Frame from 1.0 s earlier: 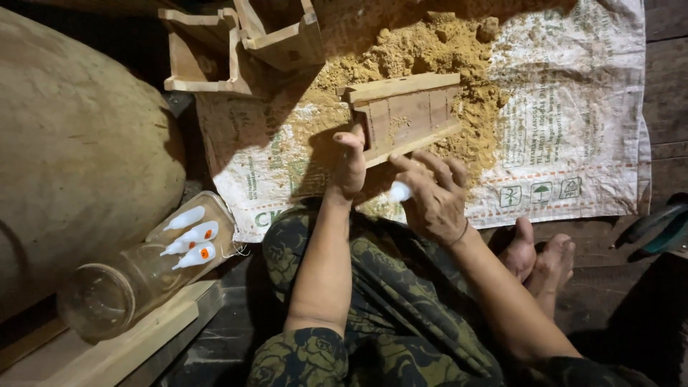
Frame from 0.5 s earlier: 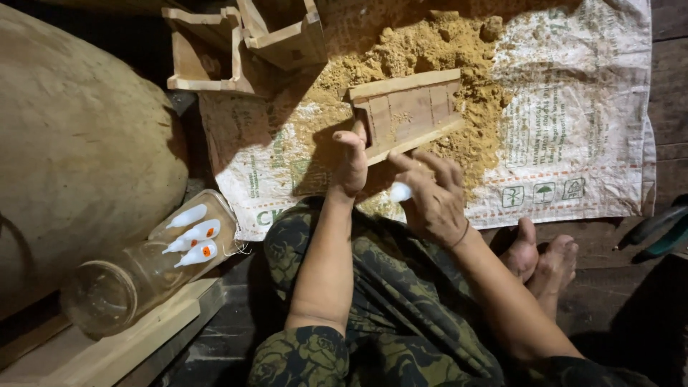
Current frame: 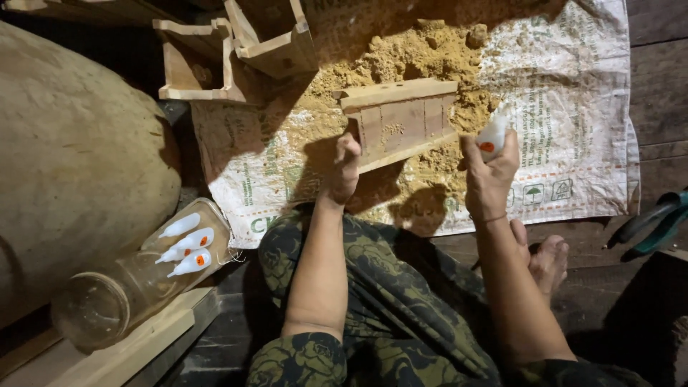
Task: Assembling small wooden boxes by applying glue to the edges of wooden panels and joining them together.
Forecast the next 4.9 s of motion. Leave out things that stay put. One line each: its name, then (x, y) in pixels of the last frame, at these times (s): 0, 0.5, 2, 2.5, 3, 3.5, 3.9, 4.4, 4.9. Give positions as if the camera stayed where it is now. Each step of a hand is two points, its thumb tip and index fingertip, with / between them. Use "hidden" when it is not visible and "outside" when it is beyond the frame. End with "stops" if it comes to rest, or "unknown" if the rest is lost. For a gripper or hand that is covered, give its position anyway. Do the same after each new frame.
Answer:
small white glue bottle: (492, 135) (469, 141) (377, 184) (371, 187) (371, 188) (374, 188) (382, 186) (377, 187) (387, 184)
left hand: (354, 148)/(356, 136) (360, 147)/(364, 129) (330, 127)/(362, 126) (331, 130)/(358, 121) (331, 130)/(356, 119) (333, 132)/(357, 118) (333, 130)/(356, 115) (335, 129)/(365, 136) (331, 132)/(360, 126)
right hand: (467, 134)/(483, 134) (443, 138)/(469, 138) (379, 185)/(381, 177) (374, 186)/(373, 181) (375, 189)/(374, 182) (376, 189)/(376, 184) (384, 187)/(385, 181) (383, 188)/(379, 182) (390, 183)/(390, 179)

